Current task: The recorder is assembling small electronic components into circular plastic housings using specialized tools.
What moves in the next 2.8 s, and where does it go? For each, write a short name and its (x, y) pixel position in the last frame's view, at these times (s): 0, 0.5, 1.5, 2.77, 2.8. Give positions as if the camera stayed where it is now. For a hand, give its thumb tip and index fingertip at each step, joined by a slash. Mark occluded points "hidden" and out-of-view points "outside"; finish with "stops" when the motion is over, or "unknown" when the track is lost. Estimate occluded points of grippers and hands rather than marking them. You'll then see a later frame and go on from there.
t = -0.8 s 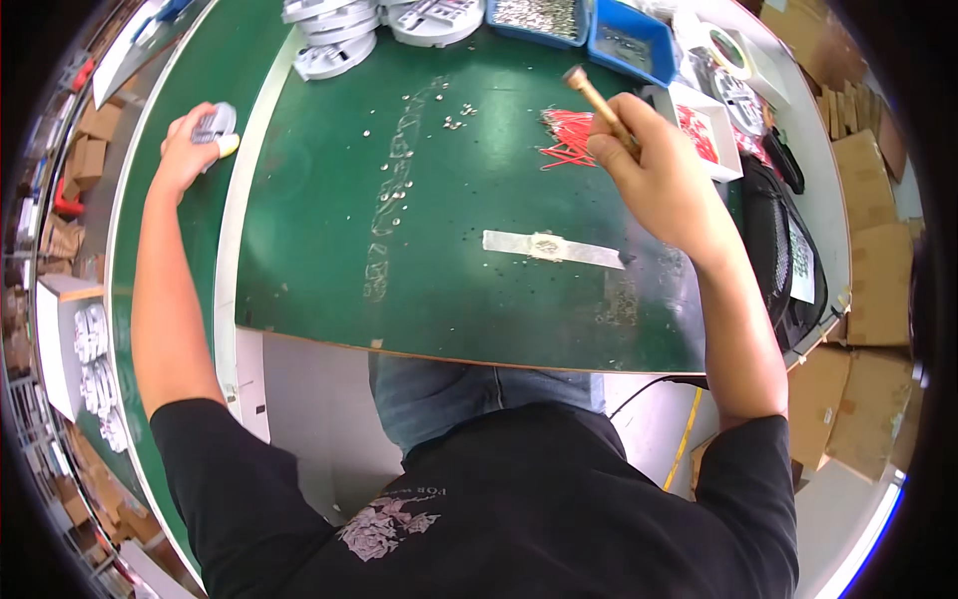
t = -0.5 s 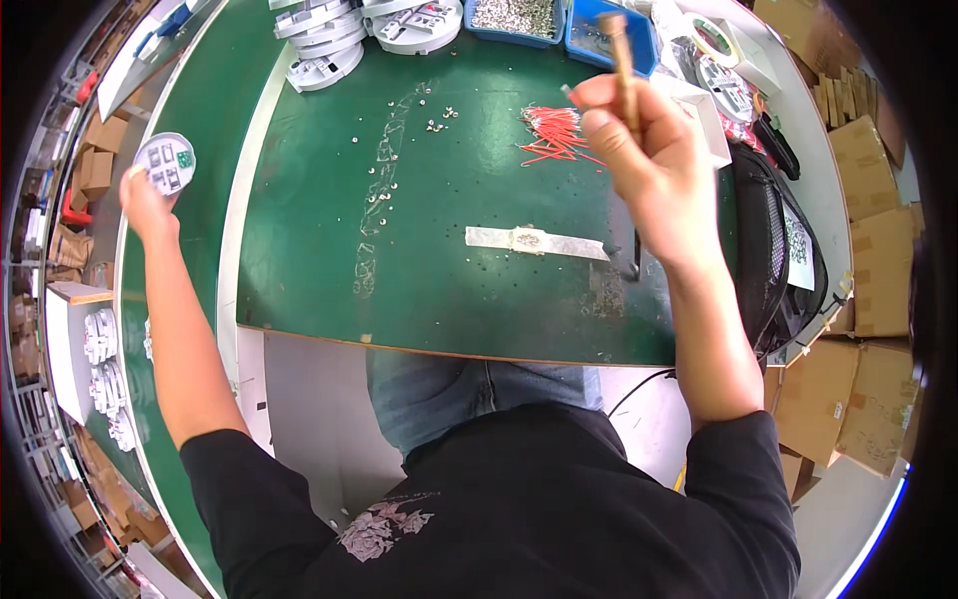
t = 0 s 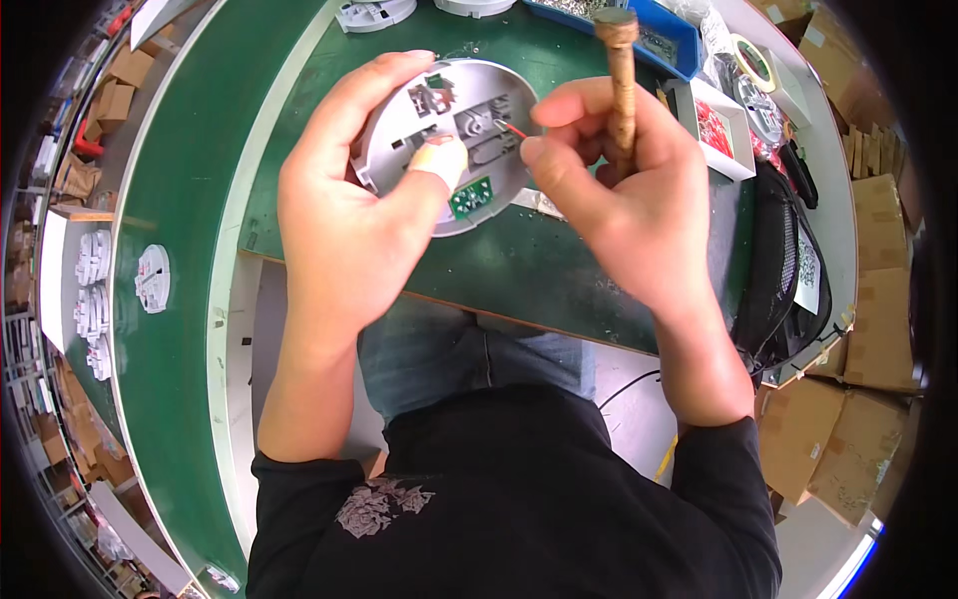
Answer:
round grey plastic housing: (449, 147) (455, 177) (454, 196) (462, 231) (461, 217)
small wooden-handled hammer: (621, 90) (589, 142) (573, 97) (524, 295) (544, 260)
short red wire: (513, 130) (500, 158) hidden (494, 199) (493, 200)
left hand: (430, 147)/(408, 59) (446, 184)/(430, 88) (451, 200)/(468, 128) (426, 193)/(425, 151) (420, 180)/(421, 139)
right hand: (532, 154)/(545, 120) (515, 181)/(528, 161) (506, 188)/(538, 137) (546, 232)/(528, 227) (554, 218)/(535, 207)

